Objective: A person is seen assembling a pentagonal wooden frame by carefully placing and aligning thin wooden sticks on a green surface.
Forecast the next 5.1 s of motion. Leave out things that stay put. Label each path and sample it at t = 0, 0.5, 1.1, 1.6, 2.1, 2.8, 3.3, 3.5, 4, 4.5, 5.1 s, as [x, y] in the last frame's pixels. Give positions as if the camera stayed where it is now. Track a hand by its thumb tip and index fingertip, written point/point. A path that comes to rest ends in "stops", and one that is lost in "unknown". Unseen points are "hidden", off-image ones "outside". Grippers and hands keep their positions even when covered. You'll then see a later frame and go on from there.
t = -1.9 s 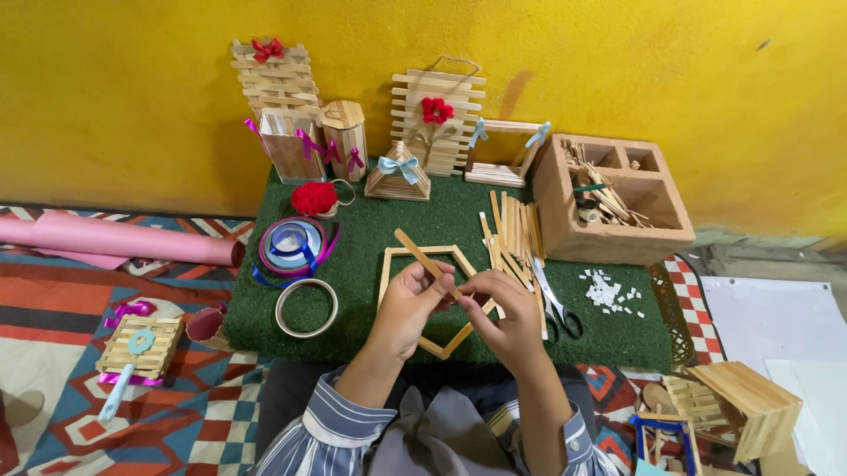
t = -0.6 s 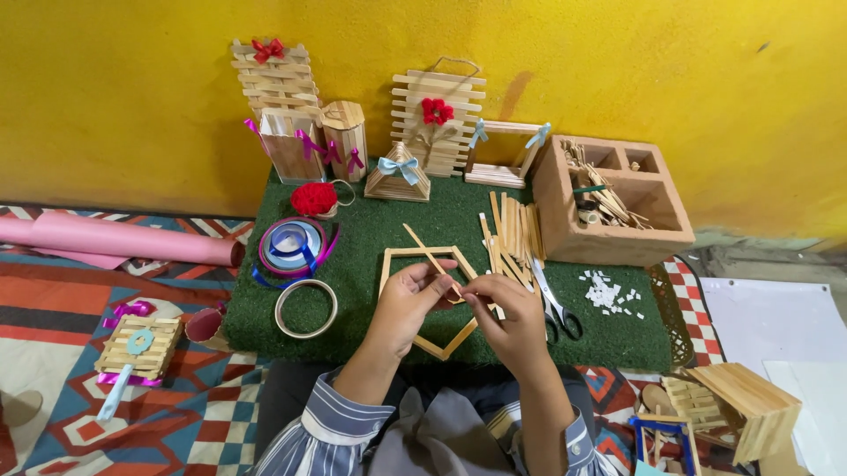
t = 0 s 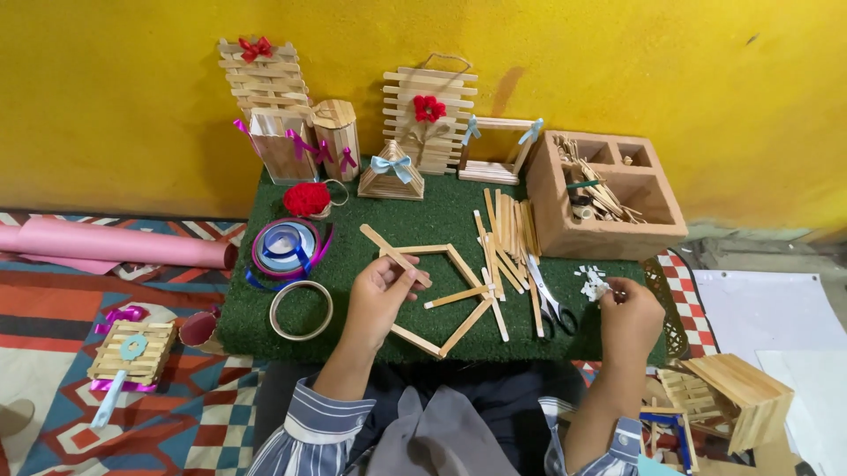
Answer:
wooden popsicle stick: [396, 255] [422, 263] [414, 247] stops
left hand: [413, 271]/[416, 260] [445, 278]/[445, 269] [398, 263]/[383, 238] [390, 259]/[385, 242] [390, 256]/[386, 243] [389, 255]/[386, 244] stops
right hand: [609, 293]/[610, 284] [451, 288]/[451, 272] [447, 250]/[445, 248] [442, 245]/[439, 243] [441, 247]/[438, 244] [446, 251]/[441, 231] [451, 245]/[447, 241] stops

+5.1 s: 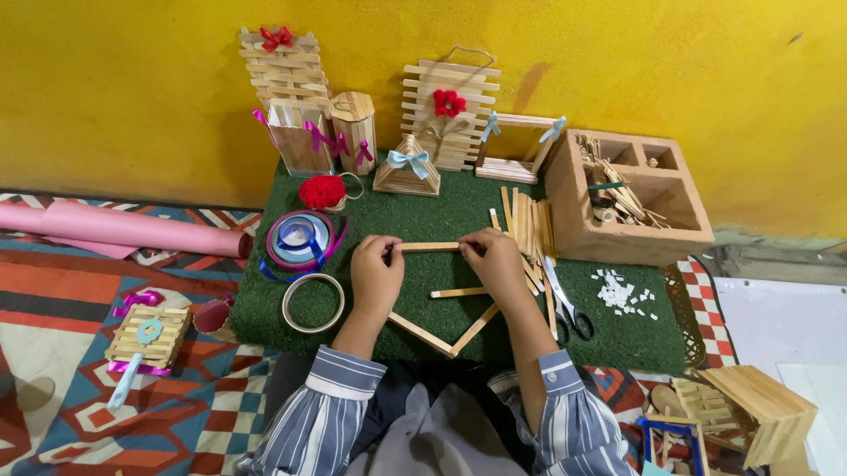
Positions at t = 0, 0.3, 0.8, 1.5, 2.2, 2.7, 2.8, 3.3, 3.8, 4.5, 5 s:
right hand: [462, 247]/[460, 242] [462, 247]/[460, 242] [461, 247]/[459, 242] [473, 250]/[459, 243] [472, 264]/[458, 241] [465, 248]/[461, 238] stops

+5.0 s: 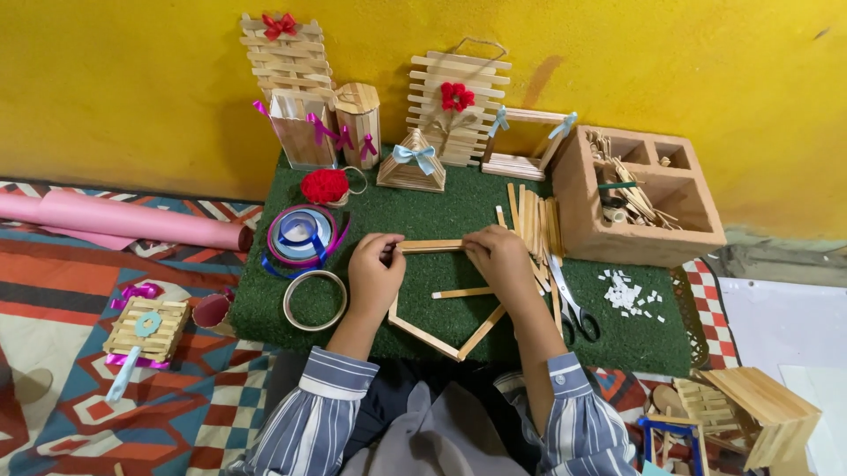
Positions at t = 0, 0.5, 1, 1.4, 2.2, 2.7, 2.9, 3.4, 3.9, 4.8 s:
wooden popsicle stick with taped ends: [466, 292] [466, 292] [466, 292] [466, 292] [466, 292] [466, 292] [466, 292] [519, 260] [473, 299] [481, 309]
left hand: [397, 251]/[403, 238] [398, 252]/[402, 246] [397, 253]/[401, 248] [384, 250]/[397, 241] [392, 245]/[396, 245] [394, 247]/[397, 248] [394, 246]/[398, 246] [381, 241]/[391, 233] [474, 300]/[474, 288] [474, 310]/[481, 305]
right hand: [469, 243]/[462, 241] [469, 246]/[461, 240] [468, 241]/[463, 239] [467, 247]/[465, 240] [469, 243]/[464, 237] [470, 251]/[461, 242] [472, 250]/[461, 242] [518, 269]/[521, 264] [466, 314]/[478, 307] [483, 302]/[487, 294]

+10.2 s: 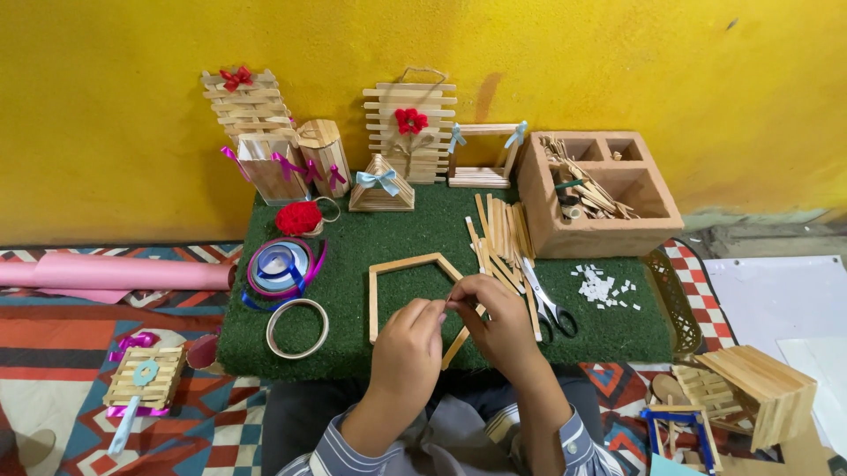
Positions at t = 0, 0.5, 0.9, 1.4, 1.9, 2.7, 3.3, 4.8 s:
wooden popsicle stick with taped ends: [445, 309] [445, 308] [442, 306] [431, 321] [412, 299] [427, 267] [424, 274] [410, 276]
left hand: [439, 319]/[446, 305] [441, 315]/[447, 303] [439, 314]/[445, 300] [431, 305]/[432, 297] [400, 286]/[400, 285] [449, 290]/[442, 289] [446, 292]/[441, 293] [438, 290]/[436, 293]
right hand: [452, 299]/[453, 301] [450, 298]/[452, 290] [448, 298]/[448, 295] [476, 287]/[472, 302] [601, 287]/[594, 281] [452, 297]/[452, 290] [451, 296]/[449, 297] [447, 296]/[441, 295]

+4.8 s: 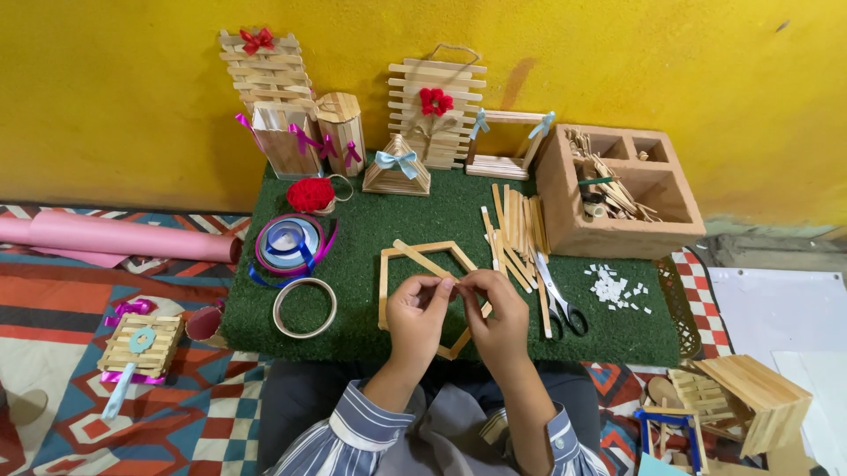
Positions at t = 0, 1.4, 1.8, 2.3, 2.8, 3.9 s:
wooden popsicle stick with taped ends: [427, 263] [431, 264] [440, 278] [438, 275] stops

